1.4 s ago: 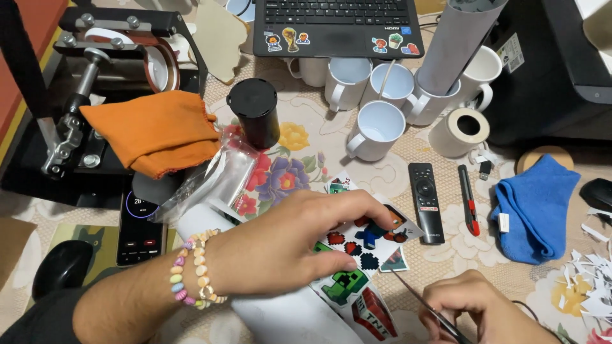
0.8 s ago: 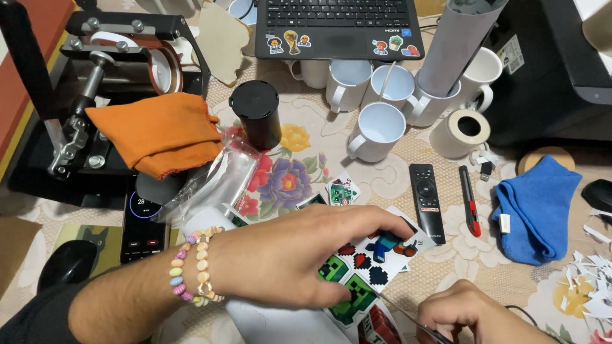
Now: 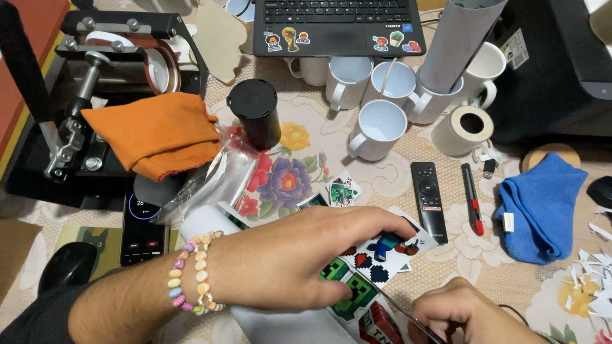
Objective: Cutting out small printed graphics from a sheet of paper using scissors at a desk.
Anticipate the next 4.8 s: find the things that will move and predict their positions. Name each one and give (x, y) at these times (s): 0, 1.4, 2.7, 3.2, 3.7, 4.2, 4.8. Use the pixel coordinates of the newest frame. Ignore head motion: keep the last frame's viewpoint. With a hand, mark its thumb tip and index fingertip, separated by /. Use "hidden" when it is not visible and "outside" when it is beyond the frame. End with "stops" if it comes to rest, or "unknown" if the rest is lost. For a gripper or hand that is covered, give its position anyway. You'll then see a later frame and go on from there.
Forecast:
black-handled scissors: (409, 318) (403, 304) (400, 314) stops
left hand: (339, 292)/(410, 238) (346, 286)/(413, 226) (349, 296)/(421, 241) (347, 301)/(420, 248) (348, 303)/(423, 252) (350, 306)/(425, 254) (352, 292)/(404, 264)

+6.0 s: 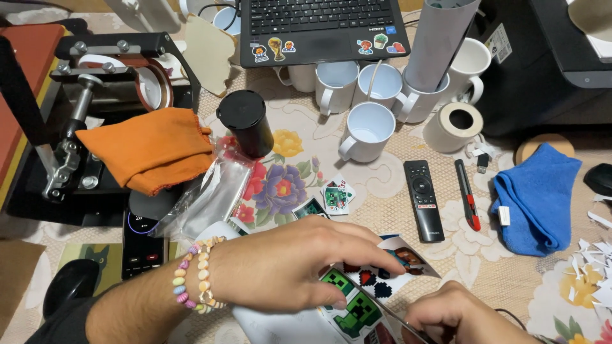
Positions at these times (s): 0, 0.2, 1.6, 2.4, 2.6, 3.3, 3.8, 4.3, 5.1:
black-handled scissors: (398, 319) (398, 320) hidden hidden hidden (431, 309) (440, 168) (434, 164) (437, 184)
curled sheet of printed graphics: (306, 315) (306, 317) (306, 322) (308, 325) (309, 326) (306, 275) (318, 255) stops
Minecraft Steve character cutout: hidden hidden hidden hidden hidden (345, 196) (361, 155) (374, 177) (346, 189)
left hand: (345, 307)/(403, 274) (345, 307)/(405, 272) (346, 315)/(406, 278) (347, 319)/(409, 283) (349, 320)/(409, 281) (324, 245)/(352, 207) (359, 194)/(370, 157) (365, 229)/(370, 152) (352, 201)/(333, 206)

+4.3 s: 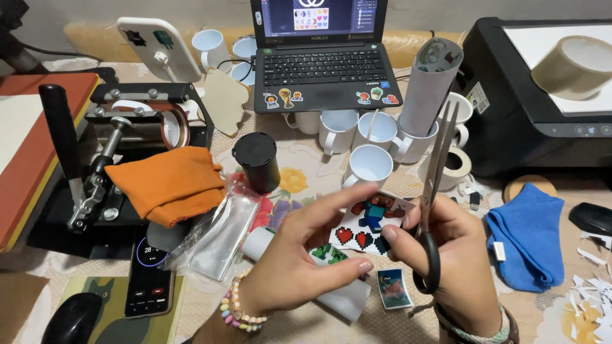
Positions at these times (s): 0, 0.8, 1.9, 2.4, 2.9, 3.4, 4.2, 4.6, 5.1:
black-handled scissors: (427, 203) (430, 220) (378, 282) (363, 277) (366, 274) (369, 270) (386, 272) stops
Minecraft Steve character cutout: (375, 214) (350, 224) (305, 221) (304, 230) (302, 232) (309, 231) (346, 239) (350, 241) (349, 244)
left hand: (369, 261)/(371, 192) (356, 235)/(339, 240) (315, 215)/(320, 216) (317, 233)/(302, 249) (321, 237)/(315, 248) (335, 229)/(332, 242) (356, 228)/(354, 240) (359, 230)/(358, 236) (359, 233)/(358, 232)
right hand: (386, 227)/(408, 230) (380, 243)/(409, 244) (338, 293)/(365, 277) (327, 300)/(354, 295) (340, 291)/(358, 296) (344, 288)/(363, 294) (359, 287)/(374, 291) (363, 289)/(376, 292) (363, 296)/(380, 301)

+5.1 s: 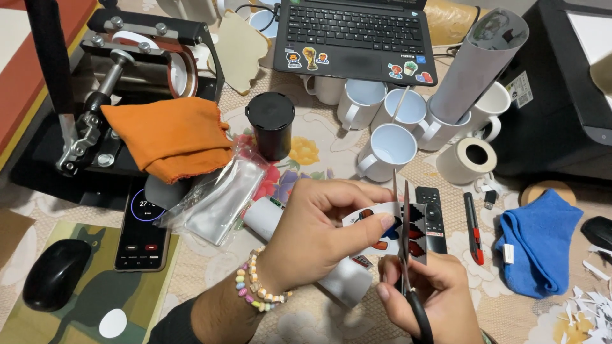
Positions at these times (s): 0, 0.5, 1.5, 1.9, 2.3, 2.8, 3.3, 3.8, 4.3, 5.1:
black-handled scissors: (404, 265) (405, 263) (408, 265) (409, 264) (412, 263) (417, 264) (415, 265) (415, 264) (395, 248) (434, 248)
Minecraft Steve character cutout: (375, 229) (377, 228) (383, 233) (385, 234) (380, 234) (379, 239) (379, 241) (379, 242) (361, 220) (338, 208)
left hand: (389, 220)/(387, 219) (391, 220)/(391, 219) (399, 224)/(397, 227) (402, 227)/(399, 227) (396, 227)/(394, 225) (397, 233)/(390, 237) (399, 234)/(389, 247) (400, 235)/(386, 248) (380, 213)/(371, 222) (346, 202)/(325, 208)
right hand: (375, 284)/(392, 291) (375, 282)/(389, 289) (377, 279)/(387, 282) (379, 280)/(390, 285) (389, 283)/(390, 268) (395, 291)/(399, 285) (395, 291)/(399, 287) (398, 291)/(402, 293) (380, 269)/(386, 278) (409, 259)/(416, 267)

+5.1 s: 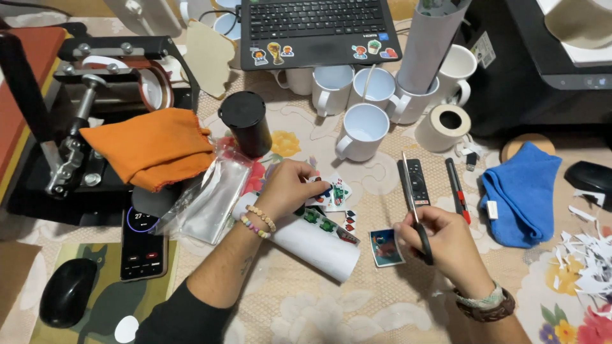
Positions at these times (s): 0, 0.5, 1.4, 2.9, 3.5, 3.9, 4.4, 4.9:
black-handled scissors: (415, 215) (393, 225) (345, 225) (411, 302) (386, 323) stops
curled sheet of printed graphics: (306, 239) (306, 239) (297, 248) (297, 267) (292, 275) (295, 273) stops
teal rectangular picture cutout: (385, 247) (385, 250) (345, 202) stops
left hand: (328, 186)/(308, 193) (335, 191)/(316, 181) (304, 267)/(291, 244) (308, 249)/(331, 243) (309, 250)/(340, 248) (314, 242)/(344, 247) stops
right hand: (394, 229)/(401, 236) (388, 241)/(394, 239) (350, 243)/(351, 235) (389, 320)/(406, 314) outside (381, 343)/outside outside outside

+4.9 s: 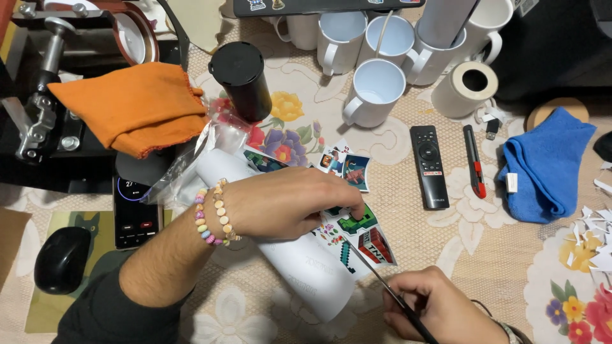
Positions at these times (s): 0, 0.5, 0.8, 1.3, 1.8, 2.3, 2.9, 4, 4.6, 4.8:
black-handled scissors: (390, 290) (384, 291) (379, 287) (376, 286) (378, 288) (379, 288) (383, 293) (393, 308) (402, 305) (406, 304)
curled sheet of printed graphics: (300, 247) (298, 251) (301, 252) (301, 252) (303, 251) (305, 251) (310, 259) (314, 268) (325, 266) (330, 266)
left hand: (319, 213)/(355, 218) (316, 217)/(355, 223) (319, 221)/(358, 227) (318, 222)/(356, 227) (319, 222)/(357, 223) (318, 221)/(362, 223) (329, 238)/(380, 237) (331, 244)/(392, 259) (341, 254)/(394, 253) (353, 253)/(397, 253)
right hand: (379, 314)/(397, 321) (376, 314)/(393, 321) (376, 313)/(392, 318) (371, 312)/(389, 318) (369, 308)/(385, 317) (368, 309)/(383, 316) (371, 308)/(382, 321) (383, 323)/(391, 333) (402, 334)/(401, 303) (410, 338)/(396, 291)

